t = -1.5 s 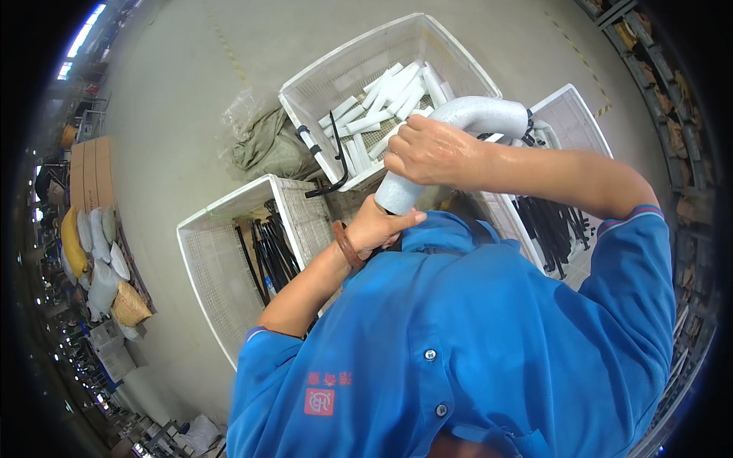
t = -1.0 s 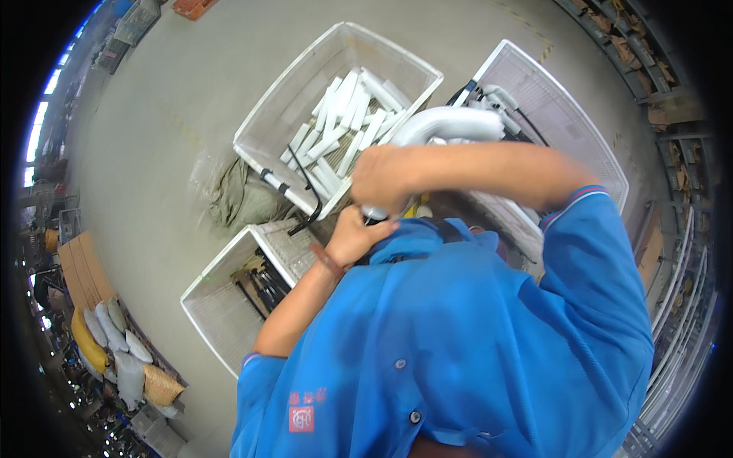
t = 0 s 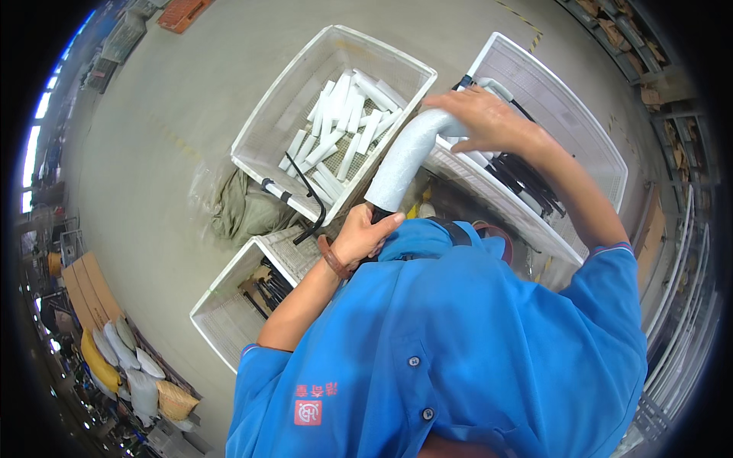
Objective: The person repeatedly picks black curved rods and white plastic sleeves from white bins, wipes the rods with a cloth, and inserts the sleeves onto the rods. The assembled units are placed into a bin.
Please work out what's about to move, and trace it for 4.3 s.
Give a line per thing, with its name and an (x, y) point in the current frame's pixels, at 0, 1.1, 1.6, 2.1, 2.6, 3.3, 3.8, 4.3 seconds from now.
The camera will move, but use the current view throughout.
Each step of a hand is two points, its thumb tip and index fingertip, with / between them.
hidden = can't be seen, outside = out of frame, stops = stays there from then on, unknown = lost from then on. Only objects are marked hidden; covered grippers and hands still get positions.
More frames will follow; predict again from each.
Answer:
black curved rod: (379, 215) (528, 82) (547, 114) hidden hidden hidden hidden hidden
white foam sleeve: (419, 133) (497, 19) (487, 89) stops
black curved rod: (315, 196) (315, 196) (315, 196) (315, 196) (315, 196) (327, 175) (458, 248) (415, 247)
left hand: (401, 216)/(392, 220) (514, 45)/(512, 46) (330, 270)/(332, 271) (378, 266)/(378, 267) (363, 353)/(369, 351) (325, 299)/(326, 296) (460, 253)/(468, 227) (420, 249)/(414, 242)
right hand: (458, 145)/(428, 102) (525, 110)/(522, 113) (552, 123)/(554, 117) (443, 177)/(440, 177) (331, 204)/(334, 194) (425, 169)/(420, 147) (459, 257)/(459, 241) (485, 271)/(488, 261)

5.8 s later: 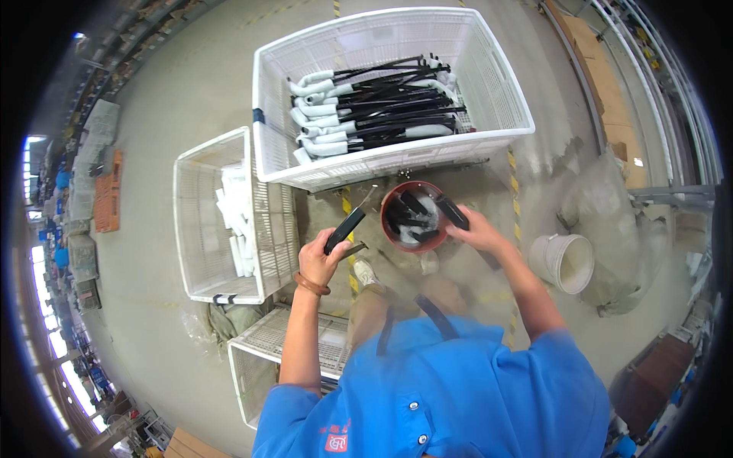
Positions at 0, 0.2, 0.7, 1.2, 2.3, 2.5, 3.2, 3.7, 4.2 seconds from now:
black curved rod: (339, 235) (331, 245) (366, 256) (413, 274) (252, 296) (230, 315) (248, 361) (272, 347) (270, 350)
black foam grip tube: (456, 215) (447, 203) (464, 208) (497, 249) (249, 209) (201, 228) (219, 339) (273, 343) (270, 345)
white foam sleeve: hidden hidden hidden hidden hidden hidden (222, 227) (222, 227) (232, 267)
left hand: (348, 243)/(336, 232) (342, 252)/(332, 239) (382, 268)/(363, 250) (430, 286)/(407, 271) (280, 325)/(276, 321) (239, 320)/(244, 321) (240, 353)/(248, 353) (263, 351)/(278, 340) (261, 353)/(273, 342)
right hand: (451, 233)/(448, 212) (442, 212)/(443, 193) (439, 228)/(433, 206) (471, 271)/(461, 267) (246, 228)/(236, 215) (221, 281)/(215, 280) (223, 231)/(223, 229) (295, 247)/(295, 248) (297, 249)/(293, 246)

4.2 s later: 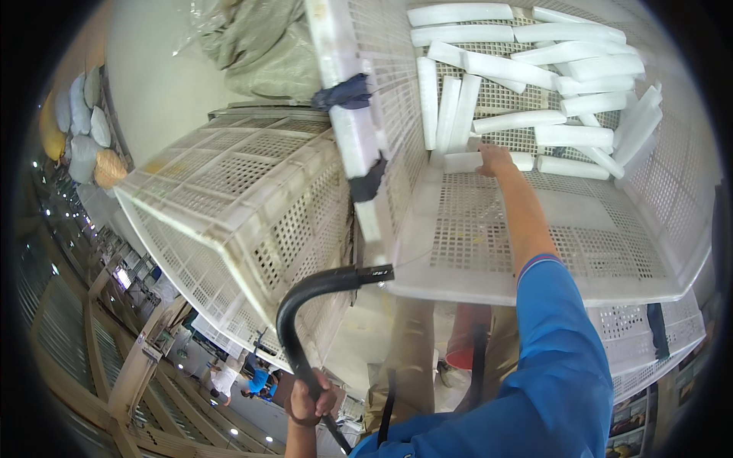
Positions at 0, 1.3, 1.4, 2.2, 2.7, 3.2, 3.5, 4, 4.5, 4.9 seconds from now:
black curved rod: (305, 376) outside outside outside outside hidden hidden (607, 392) hidden hidden
black foam grip tube: (292, 300) outside outside hidden hidden hidden hidden hidden hidden hidden
white foam sleeve: (488, 163) hidden hidden hidden hidden hidden hidden (654, 403) (664, 365) hidden
left hand: (293, 382)/(325, 385) outside outside outside unknown

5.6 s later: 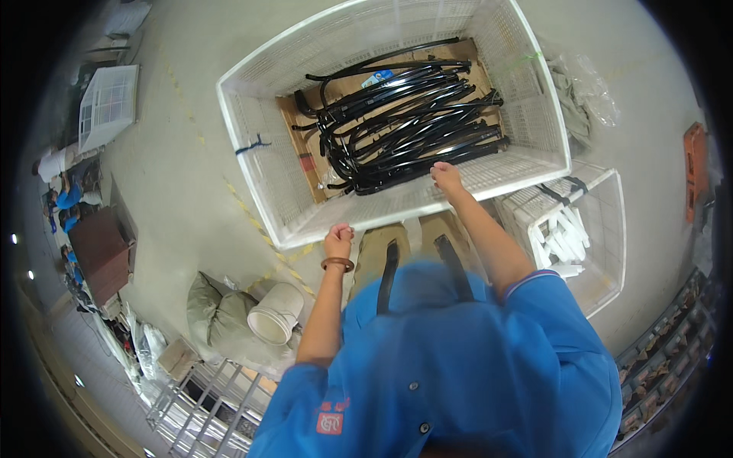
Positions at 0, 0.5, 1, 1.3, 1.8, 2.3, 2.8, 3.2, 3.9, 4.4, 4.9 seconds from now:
bundle of black curved rods: (418, 166) (418, 166) (424, 145) (424, 142) (418, 143) (420, 147) (416, 148) (418, 149) (414, 135) (425, 157) (506, 174)
left hand: (347, 226)/(348, 226) (396, 151)/(387, 144) (410, 155)/(392, 148) (411, 152)/(393, 148) (408, 157)/(393, 153) (405, 169)/(396, 153) (396, 168)/(388, 157) (408, 159)/(396, 149) (412, 145)/(403, 152) (396, 193)/(401, 176) (435, 226)/(449, 189)
right hand: (430, 169)/(431, 169) (437, 162)/(438, 174) (447, 158)/(439, 162) (436, 160)/(431, 164) (438, 164)/(428, 166) (426, 165)/(422, 171) (420, 161)/(424, 172) (423, 156)/(418, 160) (411, 142)/(406, 146) (401, 179)/(400, 178) (441, 204)/(457, 196)

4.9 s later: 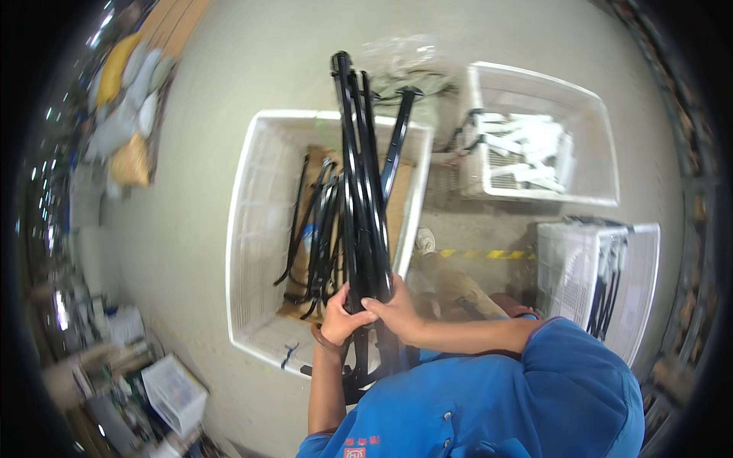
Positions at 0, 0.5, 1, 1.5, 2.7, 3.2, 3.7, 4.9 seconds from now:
bundle of black curved rods: (368, 240) (500, 201) (510, 161) (491, 159) (499, 175) stops
black curved rod: hidden hidden hidden hidden (625, 327) (548, 286) (520, 268) (600, 393)
left hand: (377, 315)/(367, 282) (486, 225)/(485, 217) (513, 158)/(504, 161) (487, 201)/(477, 199) (624, 367)/(643, 361) (547, 285)/(543, 278) (560, 259)/(549, 259) (597, 399)/(598, 388)
right hand: (367, 300)/(380, 276) (496, 216)/(496, 213) (514, 151)/(509, 158) (491, 182)/(500, 178) (643, 393)/(657, 383) (531, 351)/(533, 348) (474, 323)/(471, 323) (575, 420)/(591, 418)

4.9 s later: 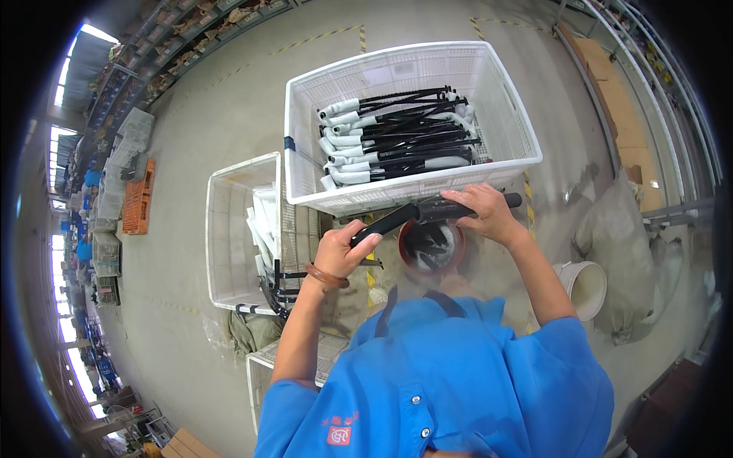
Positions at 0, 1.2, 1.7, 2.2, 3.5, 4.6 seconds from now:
black curved rod: (371, 230) (382, 257) (393, 273) (362, 246) (244, 342) (250, 326)
black foam grip tube: (467, 206) (447, 230) (482, 251) (435, 204) (214, 277) (247, 314)
left hand: (376, 237)/(364, 238) (395, 268)/(374, 264) (407, 290)/(379, 283) (374, 276)/(352, 248) (244, 327)/(247, 323) (247, 332)/(252, 320)
right hand: (455, 220)/(446, 192) (441, 247)/(424, 223) (449, 275)/(444, 273) (410, 227)/(408, 205) (231, 310)/(227, 309) (257, 250)/(252, 251)

